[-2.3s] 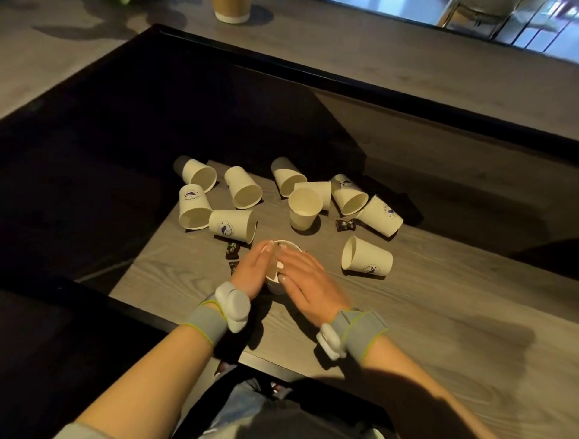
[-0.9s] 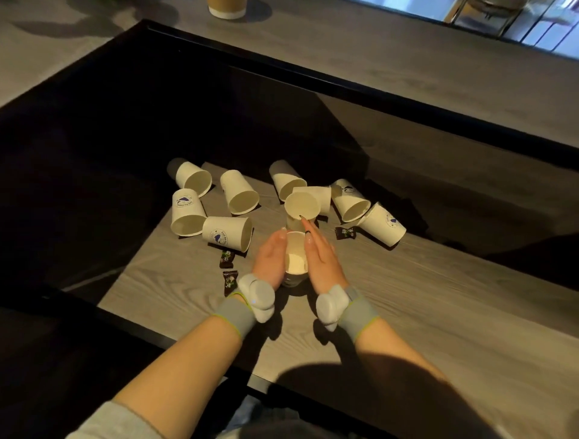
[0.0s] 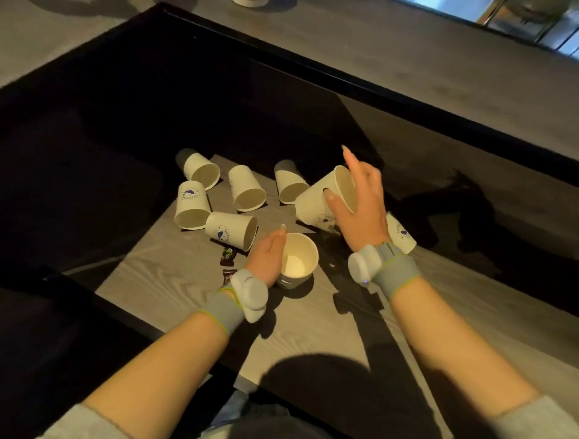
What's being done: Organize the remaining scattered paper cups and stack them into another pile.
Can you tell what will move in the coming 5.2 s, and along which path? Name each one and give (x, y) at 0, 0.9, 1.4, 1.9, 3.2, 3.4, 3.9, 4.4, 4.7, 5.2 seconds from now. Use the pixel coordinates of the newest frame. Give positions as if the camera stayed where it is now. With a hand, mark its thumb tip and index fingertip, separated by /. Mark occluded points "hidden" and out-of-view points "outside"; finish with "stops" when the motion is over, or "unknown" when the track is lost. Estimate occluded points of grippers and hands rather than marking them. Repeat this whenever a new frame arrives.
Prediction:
stack of white paper cups: (295, 266) (298, 270) (308, 262) (309, 265) (292, 245) (292, 246) (287, 255) (281, 258) (280, 254) (280, 249)
white paper cup: (324, 197) (300, 254) (309, 250) hidden hidden hidden hidden hidden hidden hidden
white paper cup: (401, 234) (381, 230) (379, 250) (345, 228) (295, 232) (295, 233) hidden hidden hidden hidden
white paper cup: (356, 208) (356, 208) (356, 208) hidden (346, 204) (355, 205) (299, 212) (280, 235) (282, 232) (286, 228)
left hand: (282, 229)/(288, 229) (287, 228)/(292, 224) (297, 225)/(310, 225) (290, 208)/(319, 225) (276, 212)/(282, 210) (278, 212)/(282, 211) (253, 197)/(285, 203) (232, 216)/(260, 224) (232, 227)/(216, 216) (250, 236)/(215, 201)
right hand: (327, 188)/(348, 146) (373, 245)/(391, 215) (368, 257)/(387, 243) (323, 230)/(348, 191) (336, 214)/(367, 203) (343, 212)/(374, 203) (304, 202)/(322, 153) (272, 238)/(277, 204) (272, 230)/(284, 203) (273, 229)/(287, 202)

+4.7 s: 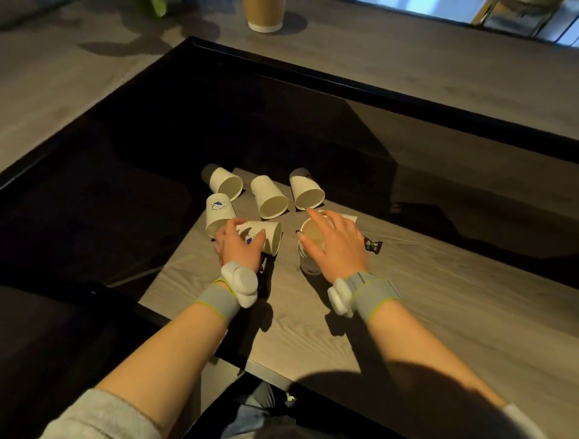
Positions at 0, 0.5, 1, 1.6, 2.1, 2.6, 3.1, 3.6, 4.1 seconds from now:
stack of white paper cups: (309, 255) (309, 250) (309, 252) (316, 250) (315, 252) (315, 248) (315, 245) (315, 245) (303, 255)
white paper cup: (260, 237) (262, 233) (268, 227) (330, 198) (319, 236) (318, 235) (320, 235) (320, 235) hidden
white paper cup: (346, 219) (346, 219) (346, 219) (346, 219) (346, 219) (346, 219) (326, 192) (333, 176) (289, 225)
left hand: (261, 233)/(245, 224) (278, 241)/(242, 211) (272, 225)/(251, 216) (314, 169)/(334, 191) (307, 222)/(316, 216) (289, 212)/(293, 207) (248, 198)/(252, 202) (318, 169)/(326, 169) (232, 201)/(222, 190)
right hand: (301, 233)/(310, 207) (302, 232)/(312, 206) (300, 231)/(311, 208) (343, 195)/(358, 160) (327, 239)/(335, 213) (359, 215)/(372, 217) (353, 200)/(351, 205) (353, 172)/(372, 160) (290, 236)/(302, 211)

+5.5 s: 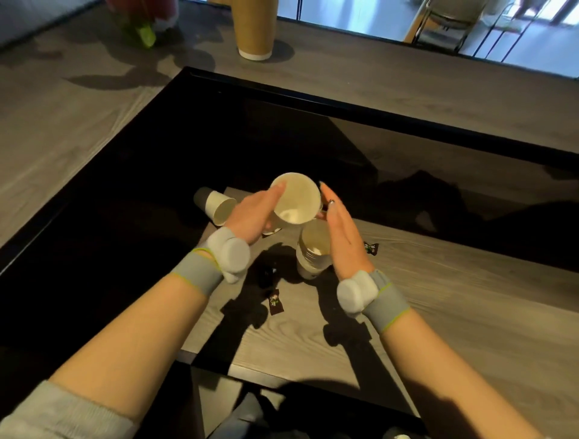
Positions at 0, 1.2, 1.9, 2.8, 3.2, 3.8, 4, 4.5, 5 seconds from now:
stack of white paper cups: (314, 252) (295, 248) (295, 239) (295, 239) (293, 248) (294, 244) (299, 240) stops
white paper cup: (293, 200) (294, 227) (297, 226) (297, 226) hidden hidden hidden hidden hidden
white paper cup: (306, 196) (306, 196) (302, 200) (317, 180) (294, 225) (294, 221) (301, 223) hidden hidden
white paper cup: (267, 212) (267, 212) (271, 210) (264, 182) (262, 202) (245, 186) (273, 181) (300, 227) (299, 219)
left hand: (283, 181)/(279, 208) (284, 211)/(288, 208) (283, 215)/(263, 187) (250, 167)/(248, 170) (240, 185)/(238, 187) (232, 177)/(228, 183) (255, 166)/(257, 170) (281, 208)/(283, 197) (285, 196)/(300, 210)
right hand: (328, 203)/(320, 183) (299, 210)/(291, 207) (299, 204)/(319, 197) (316, 176)/(326, 137) (279, 238)/(283, 203) (289, 219)/(293, 185) (310, 193)/(307, 165) (319, 211)/(305, 210) (315, 205)/(299, 201)

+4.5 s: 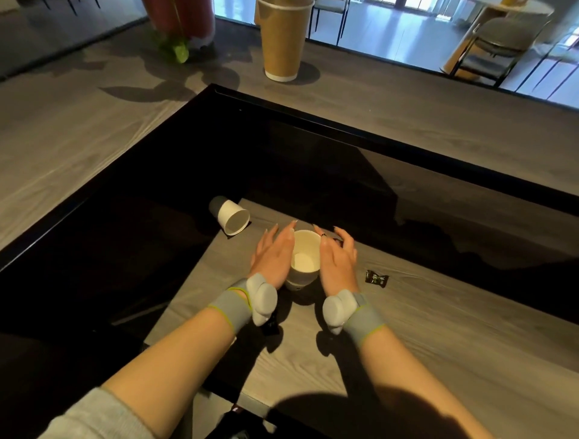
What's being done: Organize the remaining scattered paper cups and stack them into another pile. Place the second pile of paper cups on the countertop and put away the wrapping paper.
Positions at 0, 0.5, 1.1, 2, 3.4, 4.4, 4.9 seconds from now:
stack of white paper cups: (303, 267) (303, 263) (301, 263) (300, 262) (303, 259) outside (351, 34)
white paper cup: (230, 215) (230, 215) (237, 215) (265, 180) (304, 238) outside outside
left hand: (287, 230)/(292, 217) (292, 218)/(308, 233) (252, 220)/(230, 183) (256, 152)/(263, 164) (298, 212)/(318, 240) outside outside
right hand: (326, 237)/(312, 234) (323, 231)/(308, 223) (323, 235)/(307, 230) (328, 227)/(320, 216) (322, 226)/(307, 232) outside unknown

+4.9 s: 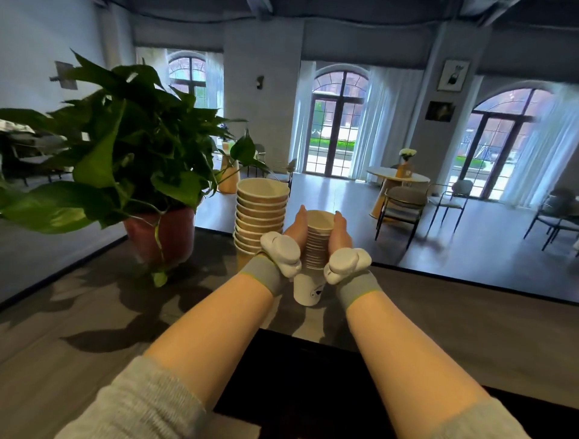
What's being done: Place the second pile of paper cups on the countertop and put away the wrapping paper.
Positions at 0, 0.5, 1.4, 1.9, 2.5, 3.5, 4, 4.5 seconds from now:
left hand: (304, 208)/(314, 229) (310, 217)/(312, 239) outside outside outside outside outside outside

